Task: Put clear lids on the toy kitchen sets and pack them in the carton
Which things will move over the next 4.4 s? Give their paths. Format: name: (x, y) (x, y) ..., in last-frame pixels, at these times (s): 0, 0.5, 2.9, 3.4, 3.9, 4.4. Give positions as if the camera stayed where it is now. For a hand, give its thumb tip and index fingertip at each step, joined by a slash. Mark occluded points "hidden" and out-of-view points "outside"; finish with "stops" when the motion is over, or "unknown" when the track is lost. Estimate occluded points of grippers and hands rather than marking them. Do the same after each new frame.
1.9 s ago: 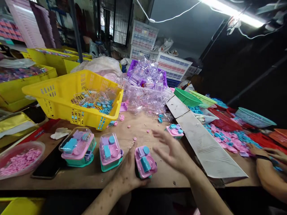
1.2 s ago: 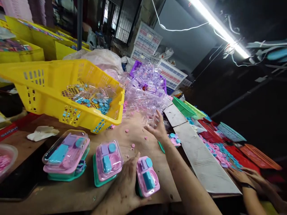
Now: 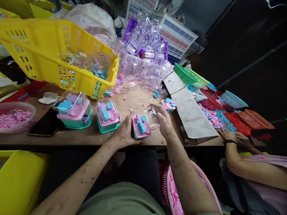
pink and teal toy kitchen set: (141, 127) (141, 127) (139, 127) (141, 128) (123, 115) (123, 115)
pink and teal toy kitchen set: (169, 105) (169, 105) (169, 105) (169, 105) (162, 109) (151, 128)
clear plastic lid: (152, 118) (146, 114) (139, 125) (141, 123) (123, 109) (123, 109)
right hand: (153, 113)/(147, 105) (149, 108)/(144, 101) (135, 119)/(131, 114) (141, 117)/(144, 106) (155, 96)/(163, 90) (154, 108)/(151, 102)

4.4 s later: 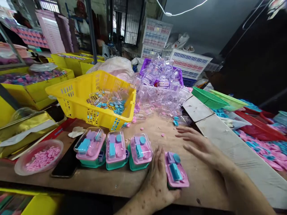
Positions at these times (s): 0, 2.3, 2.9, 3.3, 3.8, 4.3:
pink and teal toy kitchen set: (176, 170) (173, 174) (175, 176) (175, 176) (175, 178) (177, 177)
clear plastic lid: hidden (176, 169) (176, 173) (175, 175) (176, 176) (178, 174)
left hand: (175, 193)/(164, 152) (177, 191)/(170, 159) (182, 197)/(169, 155) (183, 198)/(170, 156) (183, 197)/(170, 158) (184, 200)/(170, 158)
right hand: (179, 147)/(173, 137) (169, 171)/(167, 160) (176, 169)/(170, 158) (175, 169)/(167, 159) (173, 168)/(167, 159) (176, 168)/(173, 156)

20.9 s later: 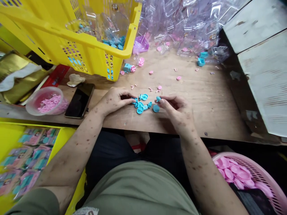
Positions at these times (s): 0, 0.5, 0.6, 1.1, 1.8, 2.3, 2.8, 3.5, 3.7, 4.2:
left hand: (136, 100)/(137, 98) (133, 101)/(135, 100) (132, 98)/(134, 94) (136, 92)/(136, 90) (129, 104)/(129, 101) (140, 111)/(142, 107) (137, 109)/(138, 105) (140, 111)/(141, 109) (140, 112)/(141, 111) (134, 103)/(133, 104)
right hand: (159, 99)/(158, 98) (145, 94)/(144, 94) (144, 95)/(144, 96) (146, 95)/(146, 95) (145, 97)/(142, 101) (145, 98)/(140, 100) (145, 98)/(140, 100) (145, 99)/(140, 100) (144, 100)/(140, 100) (146, 97)/(142, 95)

